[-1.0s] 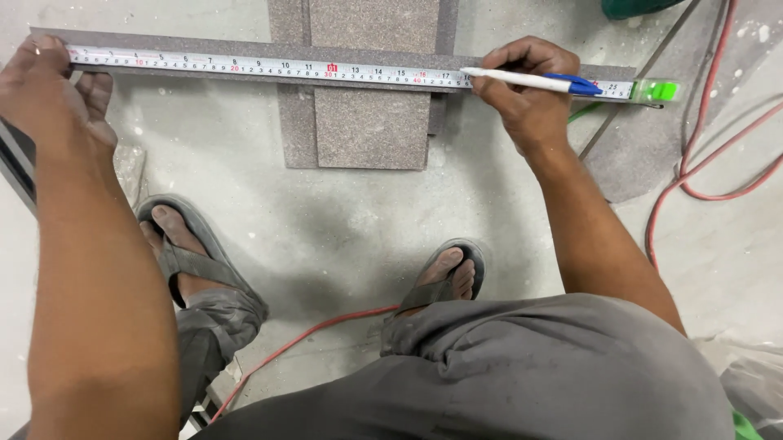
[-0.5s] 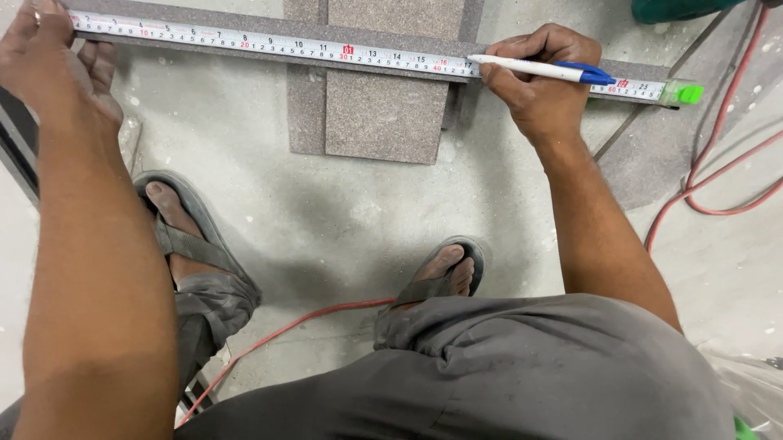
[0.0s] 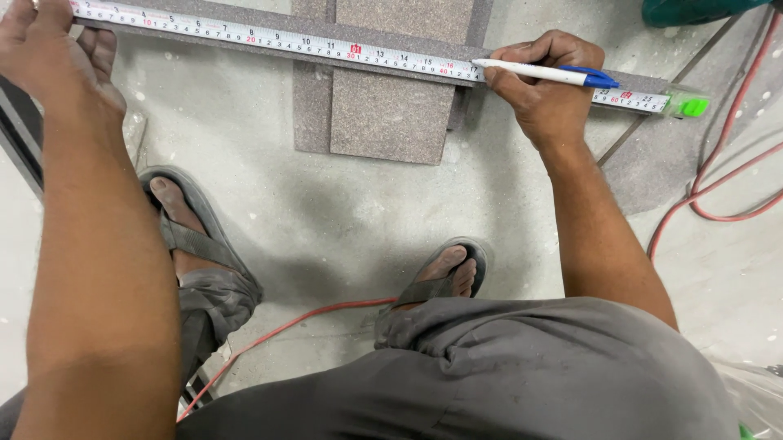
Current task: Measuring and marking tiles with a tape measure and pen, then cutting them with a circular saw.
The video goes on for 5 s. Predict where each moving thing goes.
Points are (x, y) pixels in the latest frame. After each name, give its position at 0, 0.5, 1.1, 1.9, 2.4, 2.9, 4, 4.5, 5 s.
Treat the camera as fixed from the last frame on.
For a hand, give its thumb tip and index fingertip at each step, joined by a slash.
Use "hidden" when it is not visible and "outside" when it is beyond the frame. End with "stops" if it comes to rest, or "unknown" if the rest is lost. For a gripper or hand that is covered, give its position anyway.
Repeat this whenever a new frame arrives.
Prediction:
green tape measure: (688, 106) (685, 105) (684, 94) (417, 224) (429, 231) (419, 225) stops
blue and white pen: (546, 73) (543, 70) (671, 129) (430, 238) (407, 197) (401, 191) stops
teal circular saw with wooden base: (691, 11) (691, 11) (691, 11) (691, 11) (691, 11) (691, 11) (755, 3) outside (719, 8)
left hand: outside outside (59, 4)/outside outside unknown
right hand: (492, 62)/(508, 66) (489, 62)/(506, 63) (639, 133)/(692, 87) (410, 244)/(405, 218) (431, 237)/(432, 192) outside/(739, 41) outside/(650, 2) outside (707, 0)/outside

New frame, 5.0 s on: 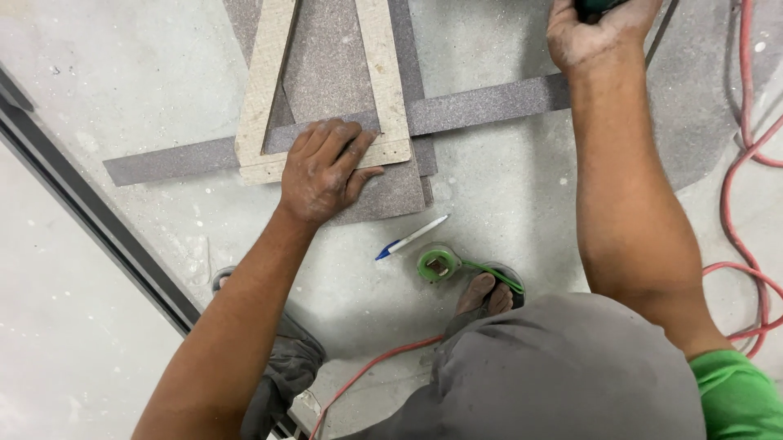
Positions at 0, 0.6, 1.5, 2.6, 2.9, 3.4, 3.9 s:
beige triangular set square: (328, 92) (307, 77) (282, 91) (256, 95) (258, 101) (271, 102) hidden
teal circular saw with wooden base: (596, 7) outside (439, 222) (394, 150) (418, 65) (773, 68) (764, 118)
red power cord: (746, 159) outside (652, 257) (603, 247) (641, 277) outside (736, 308)
left hand: (385, 171)/(371, 132) (375, 178)/(368, 138) (384, 152)/(386, 113) (387, 155)/(383, 115) (389, 156)/(382, 113) (392, 152)/(372, 111) (376, 108)/(377, 90)
right hand: outside outside (527, 232)/(531, 196) (511, 163)/(513, 113) (537, 63)/(536, 6) (754, 129)/(754, 125) (501, 233)/(502, 230)

